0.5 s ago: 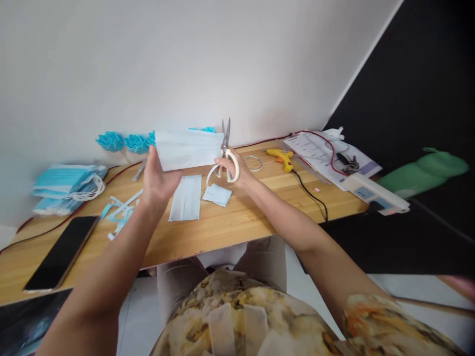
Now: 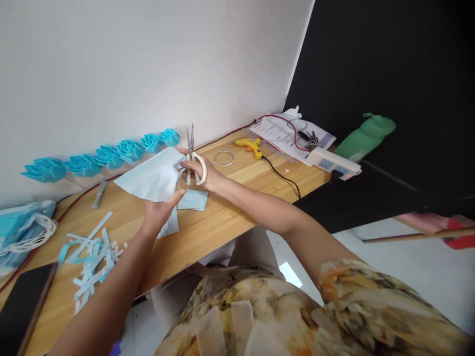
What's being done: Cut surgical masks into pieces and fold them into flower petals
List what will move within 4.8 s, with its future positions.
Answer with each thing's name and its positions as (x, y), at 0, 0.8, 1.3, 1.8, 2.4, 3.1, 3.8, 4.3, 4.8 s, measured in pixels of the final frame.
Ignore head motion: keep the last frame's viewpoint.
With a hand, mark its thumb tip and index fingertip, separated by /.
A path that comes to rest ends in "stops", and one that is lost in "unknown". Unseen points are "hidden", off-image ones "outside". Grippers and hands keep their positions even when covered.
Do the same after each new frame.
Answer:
white-handled scissors: (191, 158) (172, 161) (163, 154) (183, 185) (186, 183) (188, 171) stops
pleated surgical mask with white backing: (154, 176) (146, 174) (129, 162) (121, 179) (113, 197) (123, 208) (130, 205) stops
left hand: (185, 189)/(172, 169) (157, 166)/(166, 169) unknown
right hand: (179, 162)/(180, 152) (174, 174)/(173, 154) (161, 165)/(163, 150) (189, 192)/(187, 183) (198, 188)/(191, 181) (202, 186)/(200, 188) (197, 197)/(198, 195) (196, 193)/(201, 192) (199, 197)/(201, 192)

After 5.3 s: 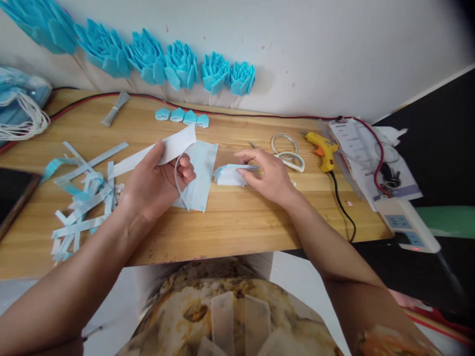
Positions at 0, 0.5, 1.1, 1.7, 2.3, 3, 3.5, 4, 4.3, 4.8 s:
white-handled scissors: (279, 156) (279, 156) (279, 156) (279, 156) (279, 156) (279, 156) (274, 162) (328, 149) hidden hidden
pleated surgical mask with white backing: (156, 152) (157, 153) (159, 153) (158, 154) (160, 155) (161, 152) (153, 155) (149, 152) (141, 144) (134, 137)
stack of small cut mask squares: (232, 175) (238, 168) (242, 159) (240, 163) (239, 161) (242, 187) stops
left hand: (161, 142)/(178, 148) (162, 143)/(181, 147) (166, 142)/(181, 154) (169, 141)/(181, 156) (171, 145)/(181, 155) (175, 143)/(183, 150) (190, 153)/(198, 157) (189, 152)/(200, 165) (192, 146)/(196, 166) unknown
right hand: (242, 169)/(233, 156) (249, 162)/(240, 148) (250, 153)/(247, 153) (248, 156)/(248, 156) (242, 156)/(238, 150) (243, 166)/(235, 155) (278, 169)/(275, 153) (294, 155)/(292, 132) (239, 157)/(236, 134) (222, 154)/(228, 121)

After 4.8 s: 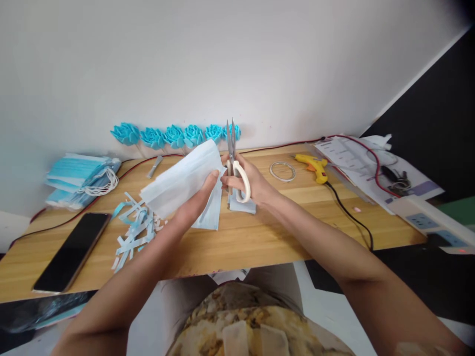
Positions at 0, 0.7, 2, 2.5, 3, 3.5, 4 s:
white-handled scissors: (232, 166) (231, 183) (223, 183) (221, 181) stops
pleated surgical mask with white backing: (170, 180) (165, 176) hidden (184, 181) stops
right hand: (220, 181)/(222, 162) (225, 187)/(215, 186) (223, 189)/(213, 188) (223, 189)/(215, 191) (223, 190)/(216, 190) (221, 190)/(225, 198) (220, 190)/(218, 194)

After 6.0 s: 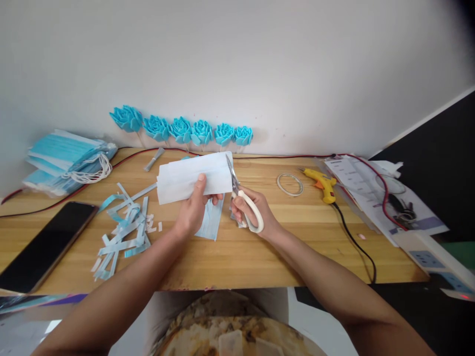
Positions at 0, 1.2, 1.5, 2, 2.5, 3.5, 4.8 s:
pleated surgical mask with white backing: (194, 177) (204, 181) (204, 180) (205, 179) (203, 179) (194, 172) (195, 157)
left hand: (204, 171)/(217, 191) (215, 177)/(226, 199) (215, 178)/(227, 199) (215, 178)/(224, 200) (215, 178)/(221, 196) (211, 172)/(203, 157) (200, 165)/(199, 157)
right hand: (231, 197)/(234, 206) (239, 192)/(235, 200) (239, 192)/(237, 201) (237, 192)/(239, 201) (238, 191)/(239, 201) (228, 201)/(222, 191) (236, 190)/(230, 180)

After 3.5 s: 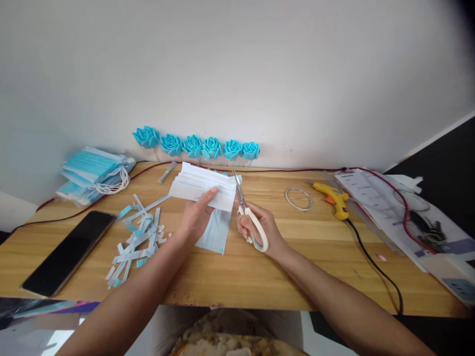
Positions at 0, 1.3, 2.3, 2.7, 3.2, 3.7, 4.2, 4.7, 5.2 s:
white-handled scissors: (244, 210) (252, 200) (253, 197) (251, 200) (275, 187) (280, 219) (245, 224) (263, 195) (261, 226)
pleated surgical mask with white backing: (204, 186) (206, 172) (206, 175) (204, 175) (236, 165) (243, 200) (222, 202) (245, 180) (239, 214)
left hand: (220, 186)/(213, 172) (210, 180)/(209, 172) (189, 169)/(197, 163) (181, 173)/(195, 167) (204, 184)/(202, 171) (208, 183)/(212, 179) (208, 184)/(212, 181) (219, 186)/(228, 209) (227, 193)/(243, 199)
right hand: (236, 215)/(230, 204) (244, 204)/(237, 194) (255, 196)/(239, 195) (253, 197)/(238, 197) (285, 180)/(259, 180) (273, 202)/(266, 211) (239, 239)/(227, 221) (268, 195)/(251, 197) (277, 241)/(258, 245)

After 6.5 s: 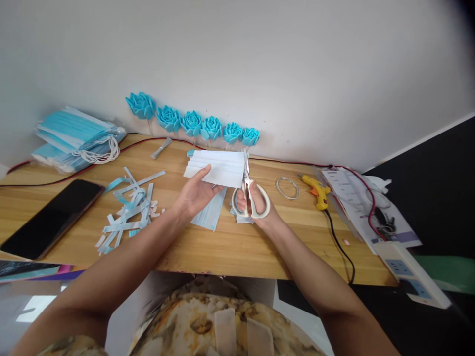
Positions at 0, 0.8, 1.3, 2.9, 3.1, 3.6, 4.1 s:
white-handled scissors: (247, 184) (255, 179) (255, 178) (237, 218) (263, 195) (264, 186) (248, 185)
pleated surgical mask with white backing: (216, 168) (219, 159) (218, 163) (205, 203) (235, 179) (235, 167) (216, 167)
left hand: (212, 166)/(218, 158) (210, 167)/(206, 153) (209, 169)/(210, 158) unknown
right hand: (254, 179)/(241, 198) (260, 176)/(244, 175) (256, 177)/(241, 174) (243, 232)/(235, 223) (263, 190)/(250, 205) (270, 175)/(254, 191) (251, 183)/(240, 197)

